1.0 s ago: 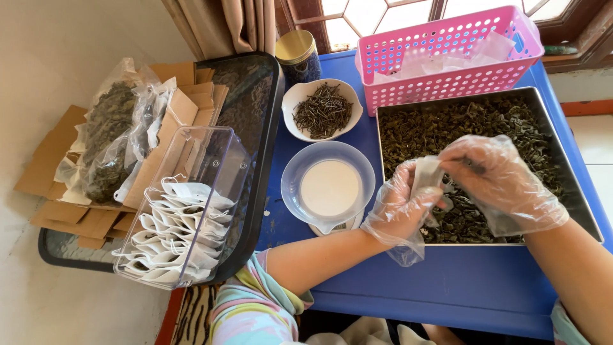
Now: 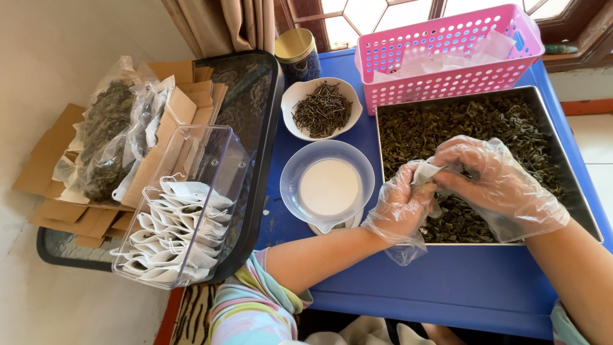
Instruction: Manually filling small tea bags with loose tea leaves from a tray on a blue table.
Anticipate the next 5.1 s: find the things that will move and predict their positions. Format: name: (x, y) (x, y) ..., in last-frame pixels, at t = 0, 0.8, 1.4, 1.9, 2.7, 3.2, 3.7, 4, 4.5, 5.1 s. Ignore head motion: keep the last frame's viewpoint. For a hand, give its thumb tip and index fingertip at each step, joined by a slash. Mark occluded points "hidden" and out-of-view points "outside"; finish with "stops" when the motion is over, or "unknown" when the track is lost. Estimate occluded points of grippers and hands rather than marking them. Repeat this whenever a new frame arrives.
small white filled tea bag: (425, 174) (422, 176) (421, 179) (421, 183) (430, 180) (428, 179) (445, 192) (444, 187) (431, 187) (424, 184)
left hand: (432, 184)/(433, 169) (425, 181)/(432, 177) (427, 183)/(432, 182) (434, 187)/(429, 172) (438, 190)/(431, 167) (434, 186)/(436, 168) (442, 200)/(455, 207) (450, 199)/(447, 172) (428, 183)/(434, 174) (427, 183)/(434, 174)
right hand: (438, 175)/(435, 165) (435, 185)/(428, 172) (439, 177)/(443, 186) (435, 175)/(432, 177) (456, 167)/(449, 170) (455, 166)/(449, 171) (475, 171)/(463, 181) (468, 165)/(456, 175) (452, 185)/(435, 180) (430, 191)/(431, 181)

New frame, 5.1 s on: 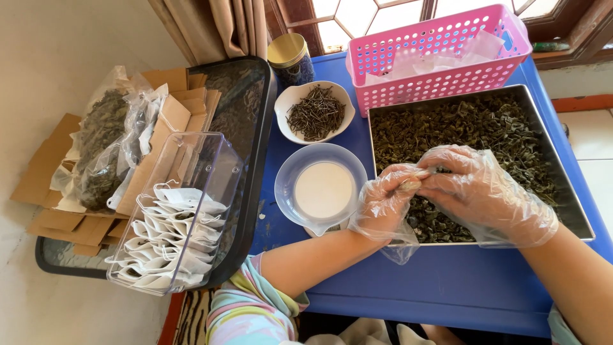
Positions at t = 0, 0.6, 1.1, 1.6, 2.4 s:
small white filled tea bag: (414, 184) (417, 185) (413, 185) (406, 183) (285, 191)
left hand: (417, 182)/(424, 174) (422, 180)/(422, 178) (417, 182)/(416, 179) (419, 192)/(411, 171) (471, 282)/(489, 265)
right hand: (420, 191)/(421, 181) (430, 179)/(434, 175) (428, 183)/(428, 177) (428, 178)/(433, 177) (317, 168)/(315, 161)

